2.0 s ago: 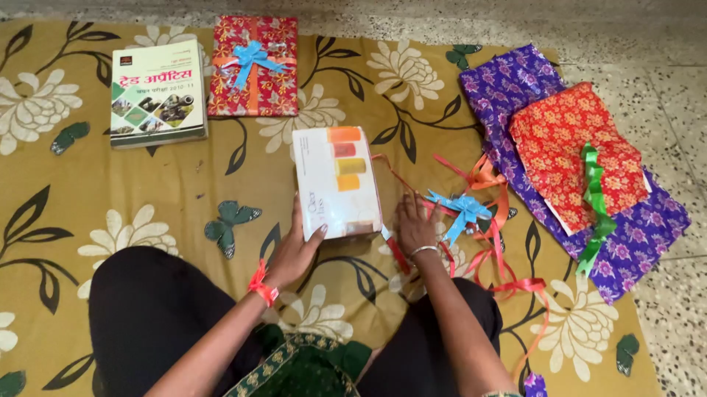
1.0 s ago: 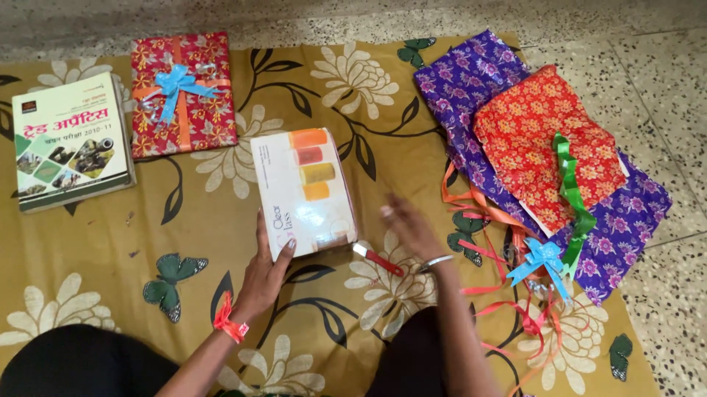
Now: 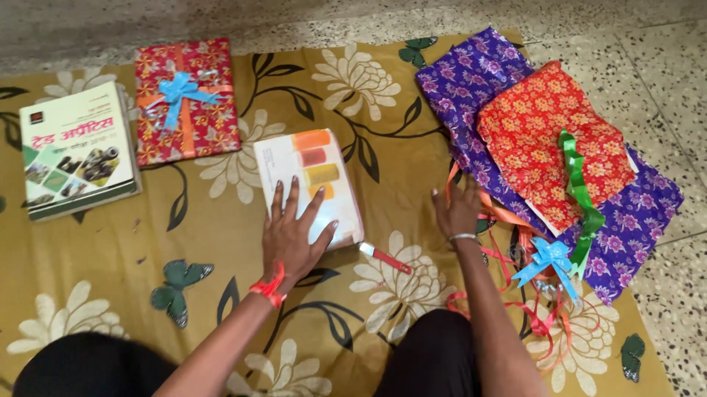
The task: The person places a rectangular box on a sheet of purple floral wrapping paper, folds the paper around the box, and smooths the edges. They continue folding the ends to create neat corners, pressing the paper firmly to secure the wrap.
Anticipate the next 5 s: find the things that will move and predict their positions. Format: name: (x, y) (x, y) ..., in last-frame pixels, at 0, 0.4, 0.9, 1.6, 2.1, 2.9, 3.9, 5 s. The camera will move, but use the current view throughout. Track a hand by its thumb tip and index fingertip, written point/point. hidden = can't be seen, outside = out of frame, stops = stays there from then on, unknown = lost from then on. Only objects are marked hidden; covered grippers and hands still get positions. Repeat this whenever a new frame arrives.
white Clear Glass box: (308, 191) (309, 183) (308, 194) hidden hidden (313, 328) (313, 328) (388, 208)
purple floral wrapping paper: (514, 187) (506, 174) (537, 82) (295, 256) (238, 275) (149, 358) (175, 353) (276, 276)
left hand: (334, 226)/(321, 190) (332, 222)/(320, 186) (332, 224)/(320, 191) (227, 226)/(223, 219) (137, 272)/(148, 261) outside (295, 260)/(288, 232) (336, 234)/(346, 216)
right hand: (435, 193)/(453, 180) (451, 161)/(477, 148) (568, 111)/(597, 73) (329, 320)/(308, 304) (402, 277)/(411, 248) (613, 85)/(558, 106) (278, 259)/(272, 250) (397, 254)/(440, 221)

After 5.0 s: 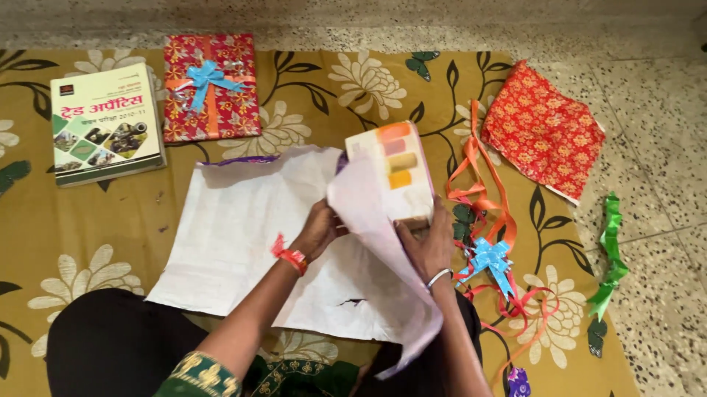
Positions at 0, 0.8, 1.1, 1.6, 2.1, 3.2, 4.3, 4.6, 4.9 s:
white Clear Glass box: (394, 176) (428, 183) (428, 183) (428, 183) (428, 183) (428, 183) (449, 146) (368, 131) (286, 176)
purple floral wrapping paper: (287, 237) (288, 245) (268, 243) (226, 238) (222, 249) (224, 238) stops
left hand: (341, 206)/(350, 191) (198, 249)/(170, 226) (175, 241)/(158, 221) (124, 249)/(94, 234) (85, 273)/(69, 259) (322, 256)/(317, 228) (424, 228)/(403, 170) (337, 219)/(320, 169) (258, 244)/(244, 206)
right hand: (398, 223)/(438, 194) (353, 332)/(395, 252) (298, 372)/(322, 294) (303, 319)/(283, 288) (372, 258)/(379, 239) (395, 261)/(404, 256) (471, 218)/(497, 197) (396, 205)/(419, 184) (317, 230)/(335, 209)

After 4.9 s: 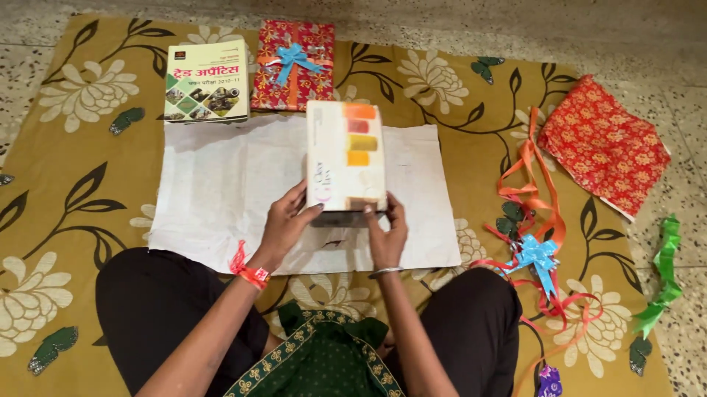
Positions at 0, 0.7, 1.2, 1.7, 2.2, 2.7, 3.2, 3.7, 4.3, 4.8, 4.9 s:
white Clear Glass box: (346, 160) (298, 175) (300, 179) (325, 176) (348, 178) (341, 182) (337, 181) stops
purple floral wrapping paper: (300, 196) (300, 196) (301, 210) (324, 203) (331, 201) stops
left hand: (320, 209)/(310, 178) (293, 241)/(263, 212) (282, 209)/(249, 186) (310, 206)/(292, 185) (331, 210)/(315, 187) (312, 211)/(306, 191) (302, 210)/(301, 194) (301, 205)/(301, 188) (303, 209)/(310, 181) (306, 210)/(319, 180) (307, 209)/(320, 180)
right hand: (368, 208)/(385, 193) (398, 236)/(410, 224) (437, 241)/(462, 235) (470, 228)/(478, 230) (393, 211)/(400, 198) (371, 225)/(377, 202) (367, 223)/(374, 200) (367, 218)/(373, 194) stops

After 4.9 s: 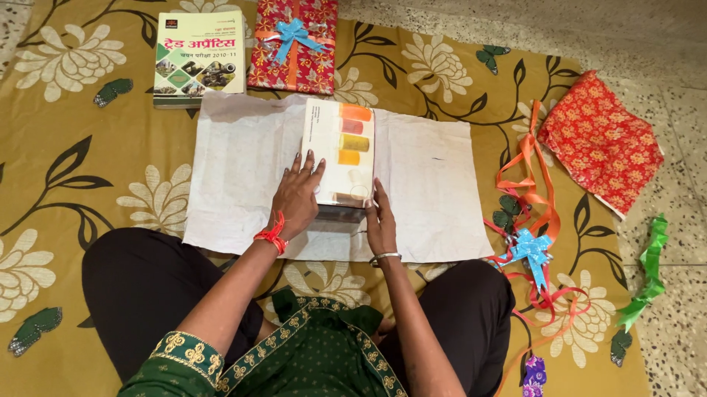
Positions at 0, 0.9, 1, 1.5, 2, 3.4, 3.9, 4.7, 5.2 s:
white Clear Glass box: (338, 158) (338, 151) (336, 151) (338, 154) (339, 157) (360, 147) (362, 143) (365, 185) (361, 158)
purple floral wrapping paper: (336, 185) (336, 185) (336, 185) (333, 184) (336, 185) (380, 183) (381, 182) (383, 179) (379, 168)
left hand: (307, 191)/(322, 161) (265, 196)/(264, 182) (254, 195)/(247, 180) (209, 202)/(205, 192) (230, 180)/(231, 150) (358, 204)/(349, 160) (317, 174)/(310, 145) (348, 180)/(341, 145) (346, 180)/(340, 144)
right hand: (367, 200)/(378, 180) (334, 189)/(346, 160) (324, 186)/(335, 156) (324, 185)/(332, 157) (325, 186)/(332, 158) (355, 198)/(351, 168) (358, 199)/(348, 172) (344, 118)/(344, 105) (366, 113)/(375, 91)

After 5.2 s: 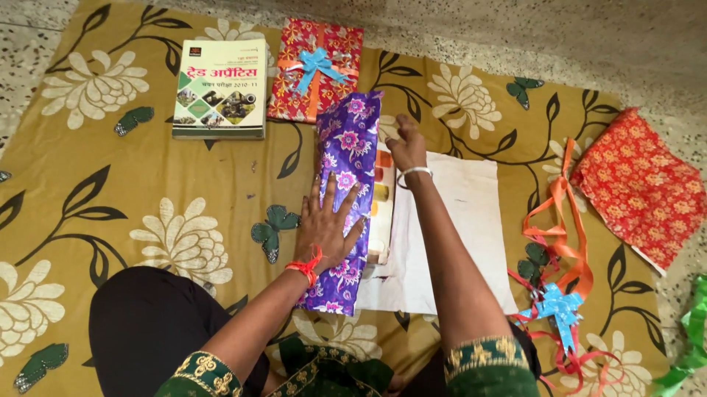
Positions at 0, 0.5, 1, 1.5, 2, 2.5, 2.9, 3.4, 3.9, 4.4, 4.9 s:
left hand: (361, 222)/(357, 183) (360, 212)/(356, 174) (354, 212)/(346, 173) (331, 236)/(319, 198) (331, 239)/(319, 200) (345, 237)/(337, 198) (347, 241)/(342, 202) (350, 241)/(345, 203) (350, 256)/(341, 223) (351, 258)/(345, 222) (350, 245)/(345, 207)
right hand: (387, 140)/(398, 116) (374, 269)/(382, 234) (374, 269)/(355, 240) (368, 269)/(354, 238) (375, 268)/(353, 239) (372, 271)/(352, 239) (382, 379)/(368, 350) (408, 267)/(414, 248) (300, 190)/(312, 158) (332, 169)/(348, 137) (368, 247)/(392, 219)

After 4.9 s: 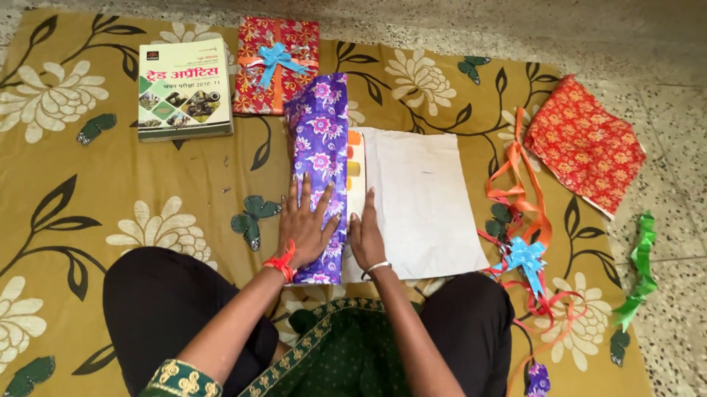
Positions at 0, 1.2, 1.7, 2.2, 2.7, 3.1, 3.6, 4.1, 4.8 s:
left hand: (338, 215)/(329, 182) (317, 162)/(305, 162) (316, 85)/(306, 76) (336, 185)/(337, 163) (316, 207)/(308, 176) (333, 210)/(327, 177) (343, 187)/(339, 155) (349, 156)/(341, 128) (336, 210)/(330, 178)
right hand: (354, 215)/(372, 190) (335, 211)/(373, 185) (332, 214)/(371, 186) (333, 210)/(370, 181) (335, 206)/(371, 179) (338, 206)/(369, 179) (340, 207)/(366, 179) (339, 208)/(366, 182) (345, 205)/(366, 178)

